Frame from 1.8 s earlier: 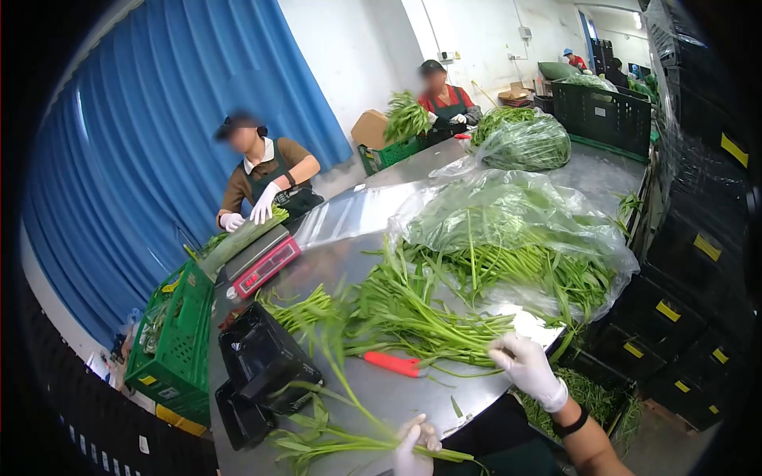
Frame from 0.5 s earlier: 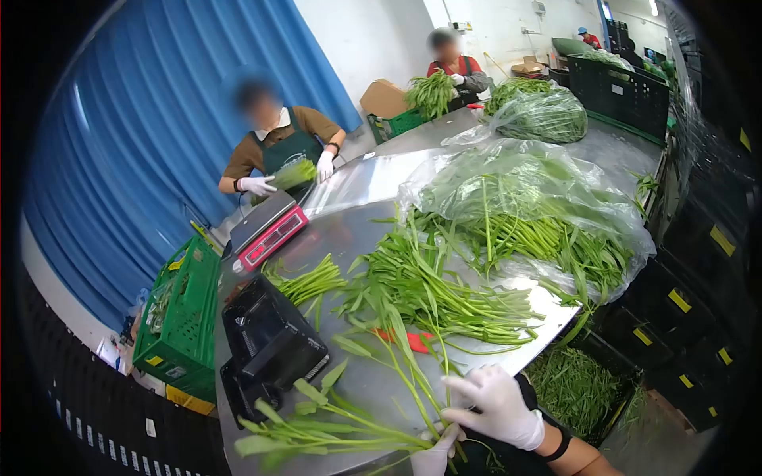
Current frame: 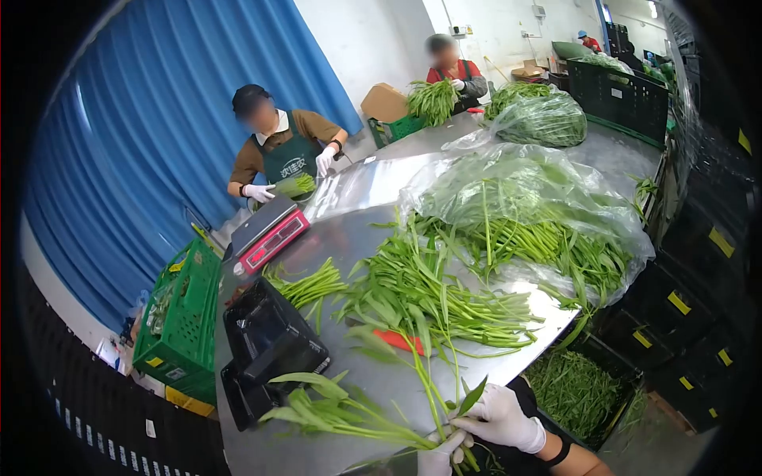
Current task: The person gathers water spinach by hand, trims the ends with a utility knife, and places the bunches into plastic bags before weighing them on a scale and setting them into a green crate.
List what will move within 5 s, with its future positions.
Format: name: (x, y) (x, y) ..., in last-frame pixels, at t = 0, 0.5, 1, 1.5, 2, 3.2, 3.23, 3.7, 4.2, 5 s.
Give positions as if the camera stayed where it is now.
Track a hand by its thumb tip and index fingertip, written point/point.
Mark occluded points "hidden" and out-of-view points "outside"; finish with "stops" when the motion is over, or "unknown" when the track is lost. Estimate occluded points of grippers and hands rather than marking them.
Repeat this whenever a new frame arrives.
bunch of water spinach: (381, 422) (376, 412) (395, 403) (341, 414) (353, 415) (379, 412) (379, 412) (386, 408) (350, 407) (322, 422)
left hand: (456, 431)/(461, 430) (433, 410)/(439, 403) (441, 409)/(449, 423) (409, 414)/(419, 410) (416, 410)/(432, 404) (452, 433)/(453, 425) (453, 433)/(452, 425) (443, 422)/(446, 419) (407, 419)/(420, 412) (391, 434)/(380, 416)
right hand: (454, 424)/(456, 416) (611, 346)/(597, 336) (493, 462)/(477, 428) (503, 383)/(505, 364) (513, 336)/(510, 340) (452, 433)/(444, 412) (449, 431)/(442, 414) (458, 421)/(471, 417) (596, 352)/(582, 343) (479, 369)/(491, 360)

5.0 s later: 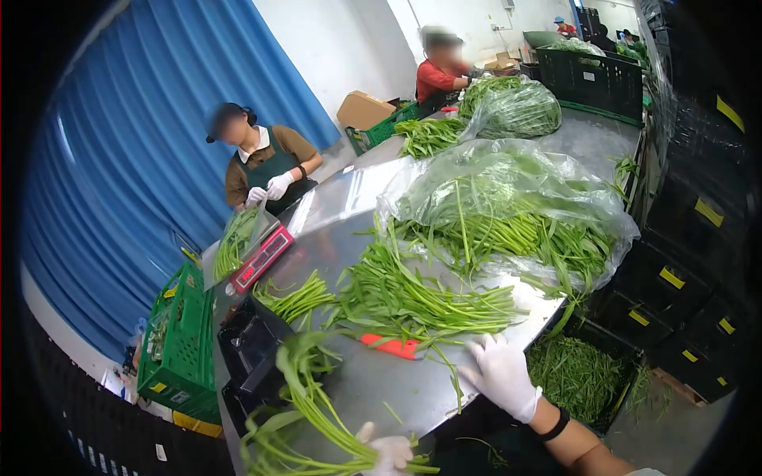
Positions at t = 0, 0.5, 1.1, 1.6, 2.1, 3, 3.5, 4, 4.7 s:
bunch of water spinach: (316, 428) (346, 420) (362, 415) (367, 419) (365, 417) (359, 417) (354, 414) (361, 415) (360, 416)
left hand: (382, 436)/(371, 419) (403, 423)/(408, 413) (423, 423)/(430, 412) (424, 423)/(431, 419) (424, 424)/(431, 415) (421, 421)/(432, 407) (423, 421)/(432, 406) (432, 427)/(433, 418) (420, 426)/(424, 420)
right hand: (465, 366)/(475, 356) (458, 397)/(472, 392) (452, 417)/(453, 415) (448, 423)/(451, 410) (434, 425)/(436, 415) (428, 434)/(426, 425) (429, 428)/(429, 423) (400, 395)/(390, 374) (488, 282)/(476, 269)

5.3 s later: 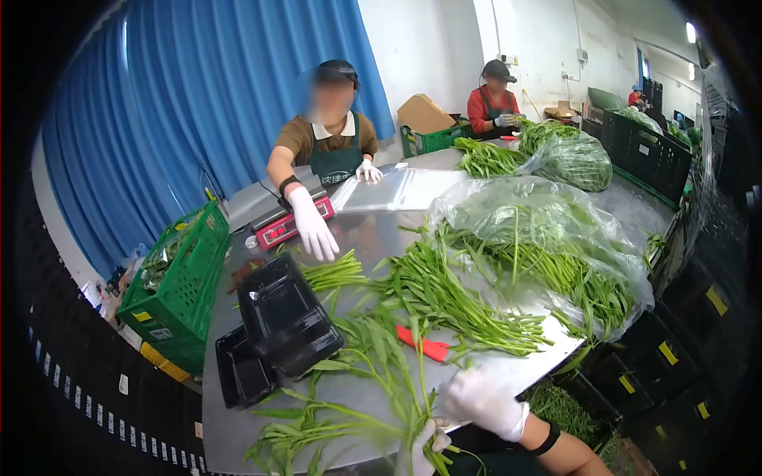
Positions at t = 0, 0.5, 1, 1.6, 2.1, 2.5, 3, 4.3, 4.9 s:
bunch of water spinach: (369, 405) (372, 398) (374, 397) (376, 396) (389, 391) (391, 397) (380, 395) (384, 357) (390, 376)
left hand: (428, 423)/(436, 420) (437, 410)/(442, 401) unknown
right hand: (460, 391)/(460, 388) outside unknown

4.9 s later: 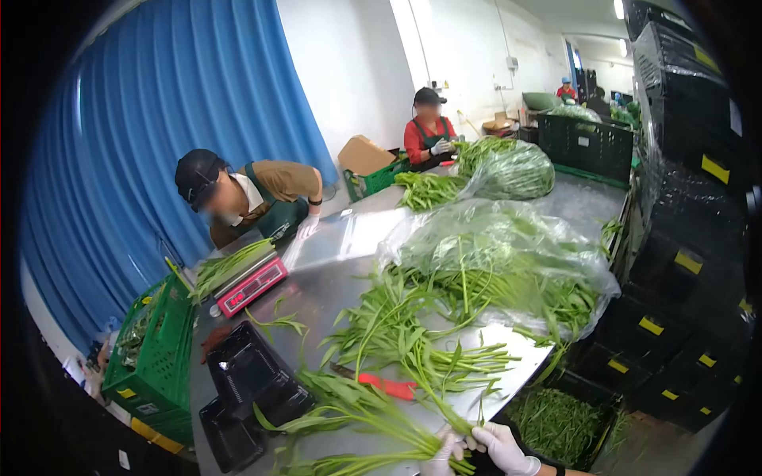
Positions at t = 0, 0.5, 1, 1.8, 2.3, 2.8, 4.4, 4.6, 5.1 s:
bunch of water spinach: (363, 422) (379, 433) (376, 437) (396, 429) (417, 415) (417, 420) (386, 420) (382, 405) (387, 393)
left hand: (445, 436)/(451, 436) (449, 442)/(452, 440) (456, 456)/(456, 454) (489, 456)/(483, 454) (489, 456)/(479, 453) (480, 450)/(472, 448) (475, 463)/(462, 453) (481, 441)/(468, 430) (483, 444)/(471, 431)
right hand: (474, 433)/(475, 439) (574, 381)/(556, 380) (451, 429)/(451, 429) (478, 433)/(481, 418) (499, 424)/(501, 418) (526, 424)/(527, 421) (480, 453)/(473, 434) (482, 450)/(485, 441) (482, 447)/(471, 425)

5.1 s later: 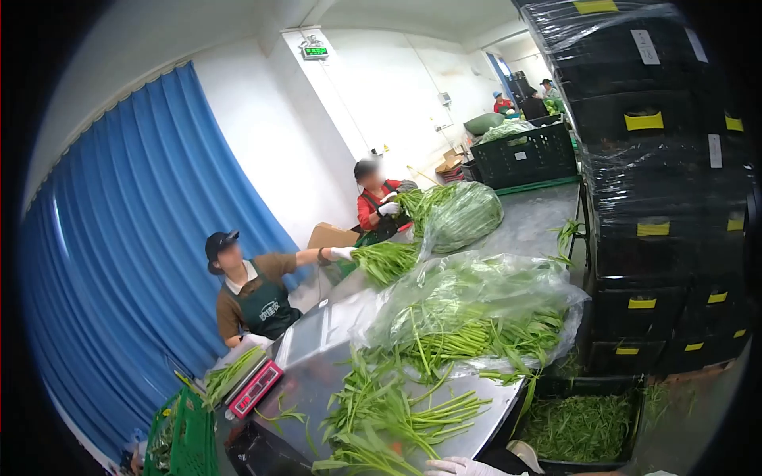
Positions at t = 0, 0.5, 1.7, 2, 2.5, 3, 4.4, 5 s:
bunch of water spinach: (363, 457) hidden outside outside outside outside outside outside

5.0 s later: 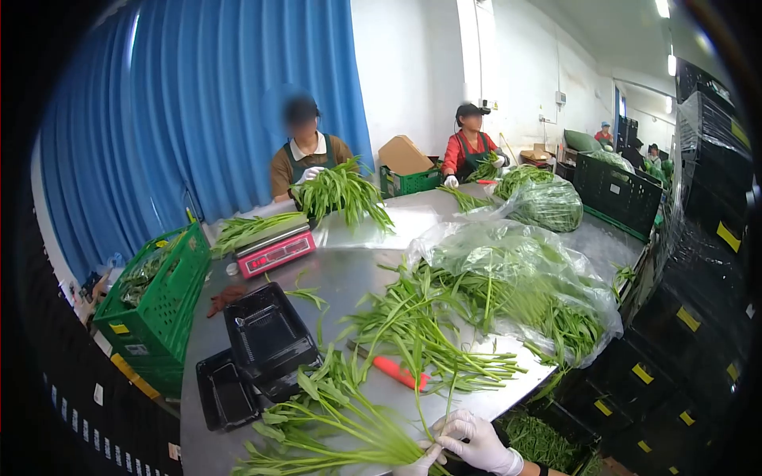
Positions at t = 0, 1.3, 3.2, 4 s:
bunch of water spinach: (345, 428) (343, 435) (350, 395) (383, 416)
left hand: (434, 446)/(433, 444) (440, 462)/(446, 459) (452, 451)/(453, 445) (456, 445)/(456, 442)
right hand: (440, 441)/(435, 438) (551, 353)/(533, 349) (485, 445)/(483, 423) (527, 418)/(533, 403)

